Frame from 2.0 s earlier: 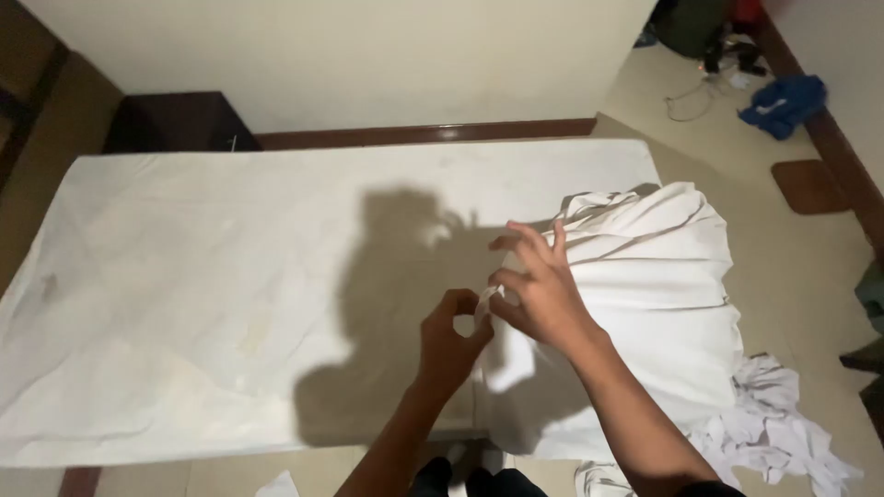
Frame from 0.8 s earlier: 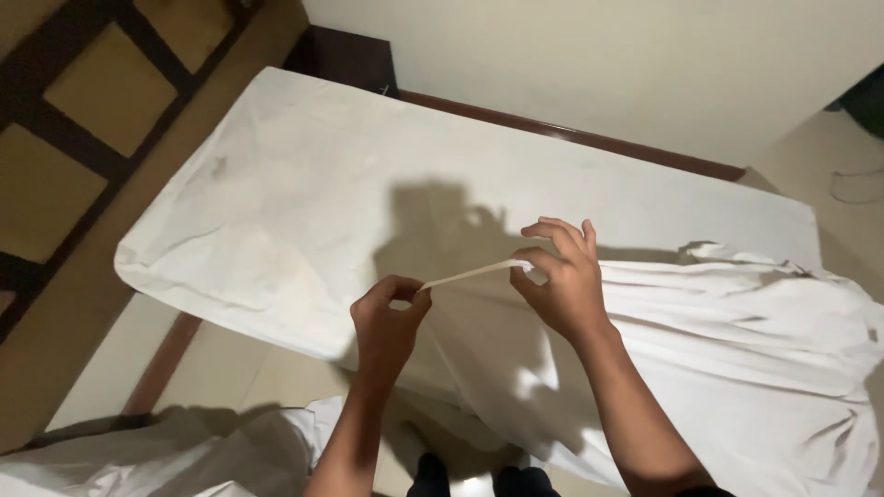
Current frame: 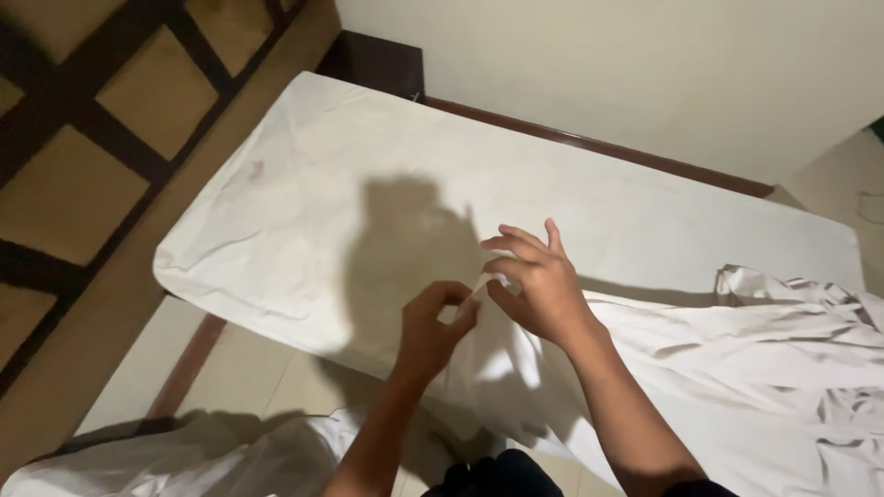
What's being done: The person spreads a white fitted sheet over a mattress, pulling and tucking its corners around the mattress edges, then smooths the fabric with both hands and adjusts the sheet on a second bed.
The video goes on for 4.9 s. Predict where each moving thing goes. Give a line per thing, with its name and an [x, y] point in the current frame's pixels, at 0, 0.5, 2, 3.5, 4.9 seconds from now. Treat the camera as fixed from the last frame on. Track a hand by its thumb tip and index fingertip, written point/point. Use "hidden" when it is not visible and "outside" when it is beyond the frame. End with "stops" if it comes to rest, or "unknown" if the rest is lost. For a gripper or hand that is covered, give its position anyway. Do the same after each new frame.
white bed sheet: [691, 380] [740, 360] [607, 313] [536, 277] [585, 296]
left hand: [475, 306]/[469, 298] [520, 290]/[513, 286] [446, 245]/[441, 232] [418, 238]/[411, 232] [430, 222]/[426, 217]
right hand: [498, 288]/[489, 279] [589, 247]/[586, 239] [464, 230]/[460, 222] [423, 193]/[427, 184] [468, 242]/[470, 213]

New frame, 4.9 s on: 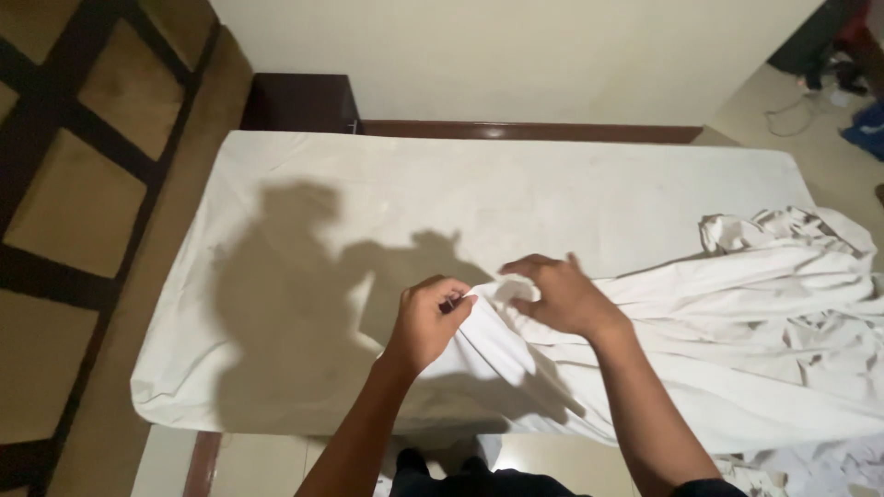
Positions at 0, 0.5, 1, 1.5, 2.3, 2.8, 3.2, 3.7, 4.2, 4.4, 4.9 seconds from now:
white bed sheet: [670, 338] [688, 341] [692, 346] [617, 346] [384, 324] [449, 341] [470, 342] [456, 334] [346, 315] [299, 294] [226, 274]
left hand: [473, 300]/[465, 294] [492, 330]/[483, 316] [427, 318]/[423, 313] [340, 310]/[335, 305] [155, 284]/[152, 280] [230, 304]/[228, 300] [286, 310]/[285, 307] [300, 326]/[300, 321] [171, 282]/[168, 282] [131, 254]/[129, 250] [46, 217]/[47, 213]
right hand: [514, 305]/[503, 272] [529, 283]/[530, 281] [554, 275]/[552, 264] [466, 237]/[471, 232] [279, 216]/[286, 209] [352, 273]/[354, 259] [325, 298]/[318, 291] [300, 254]/[302, 248] [232, 221]/[236, 214] [205, 219]/[208, 206] [165, 208]/[167, 201]

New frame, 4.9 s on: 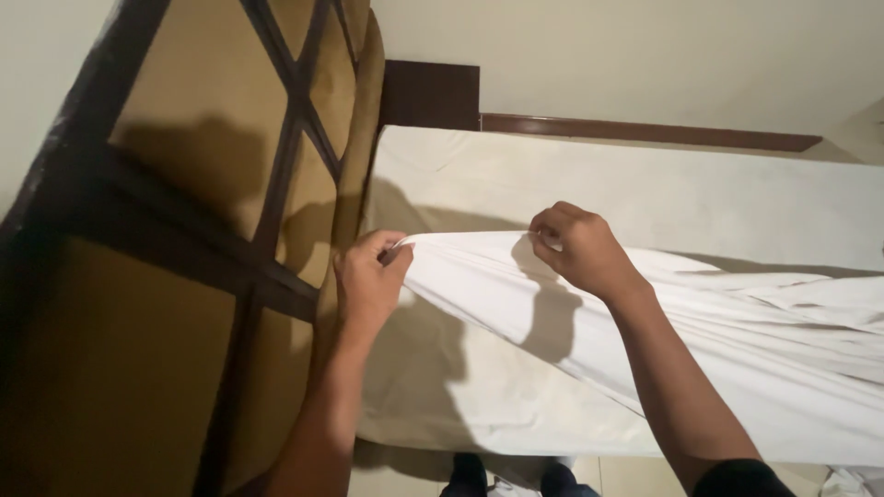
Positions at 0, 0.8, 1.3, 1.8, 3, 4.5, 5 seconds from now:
white bed sheet: [691, 331] [650, 257] [555, 243] [531, 255] [512, 243] [510, 205] [503, 203]
left hand: [409, 245]/[402, 238] [280, 157]/[270, 150] [346, 140]/[333, 136] [404, 175]/[396, 174] [445, 176]/[443, 178] [404, 127]/[400, 140] [431, 154]/[411, 132]
right hand: [535, 239]/[535, 232] [513, 101]/[514, 91] [520, 76]/[519, 71] [515, 150]/[513, 144] [508, 180]/[505, 166] [485, 121]/[489, 119] [474, 178]/[476, 152]

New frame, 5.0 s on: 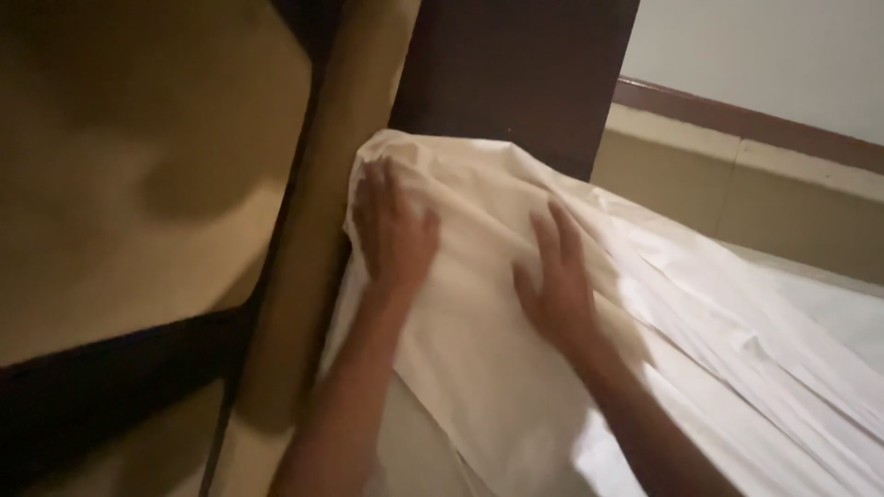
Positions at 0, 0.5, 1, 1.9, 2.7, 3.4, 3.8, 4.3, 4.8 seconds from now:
white bed sheet: [580, 318] outside stops
left hand: [435, 206]/[396, 157] [502, 365]/[496, 310] outside/[485, 422] outside outside unknown
right hand: [518, 268]/[535, 216] [508, 464]/[526, 428] outside/[566, 486] outside unknown

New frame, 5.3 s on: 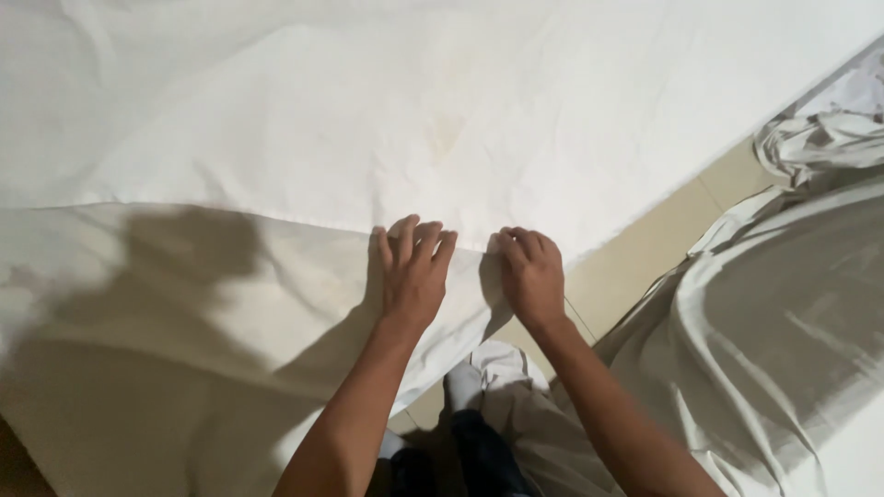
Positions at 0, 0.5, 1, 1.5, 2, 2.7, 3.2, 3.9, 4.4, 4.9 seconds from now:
white bed sheet: [456, 110] [460, 135] [408, 181] [385, 198] [385, 201] [368, 201] [321, 209] [237, 239] [261, 223] [241, 241]
left hand: [439, 257]/[450, 237] [431, 276]/[437, 266] [368, 373]/[374, 363] [293, 365]/[293, 345] [254, 316]/[256, 302] [169, 321]/[157, 302] [115, 310]/[109, 299] [12, 410]/outside outside/[28, 313] [2, 361]/outside
right hand: [507, 258]/[500, 236] [488, 303]/[485, 282] [426, 384]/[417, 371] [348, 406]/[339, 370] [310, 368]/[309, 354] [214, 321]/[192, 282] [156, 342]/[156, 342] [110, 430]/[109, 401] [64, 416]/[61, 386] [59, 409]/[47, 386]

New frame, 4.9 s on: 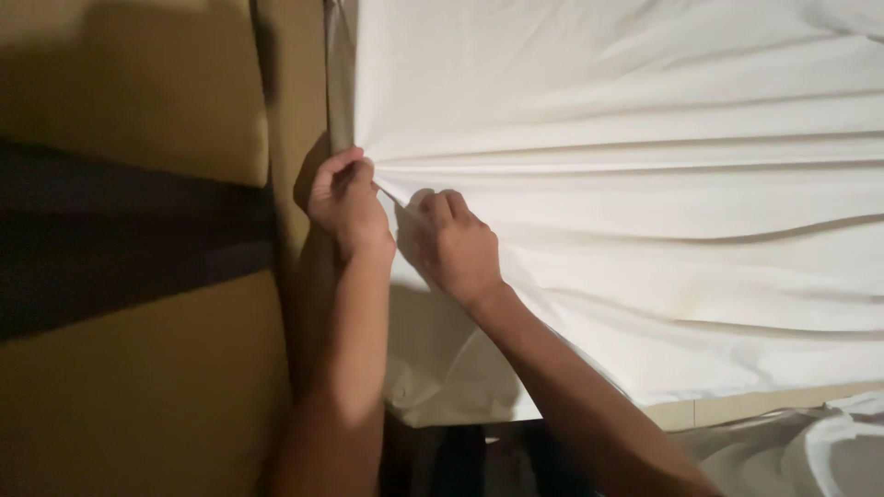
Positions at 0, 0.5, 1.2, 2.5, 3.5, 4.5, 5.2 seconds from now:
white bed sheet: [622, 179] [634, 197] [637, 243] [692, 312] [638, 362] [581, 353] [584, 347]
left hand: [368, 160]/[359, 154] [399, 205]/[389, 184] [506, 377]/[500, 366] [492, 363]/[478, 365] [439, 399]/[408, 393] [381, 422]/[374, 424] [439, 416]/[421, 401]
right hand: [419, 235]/[427, 210] [484, 303]/[489, 276] [570, 365]/[573, 357] [569, 398]/[579, 392] [471, 373]/[460, 362] [363, 344]/[362, 341] [458, 390]/[448, 354]

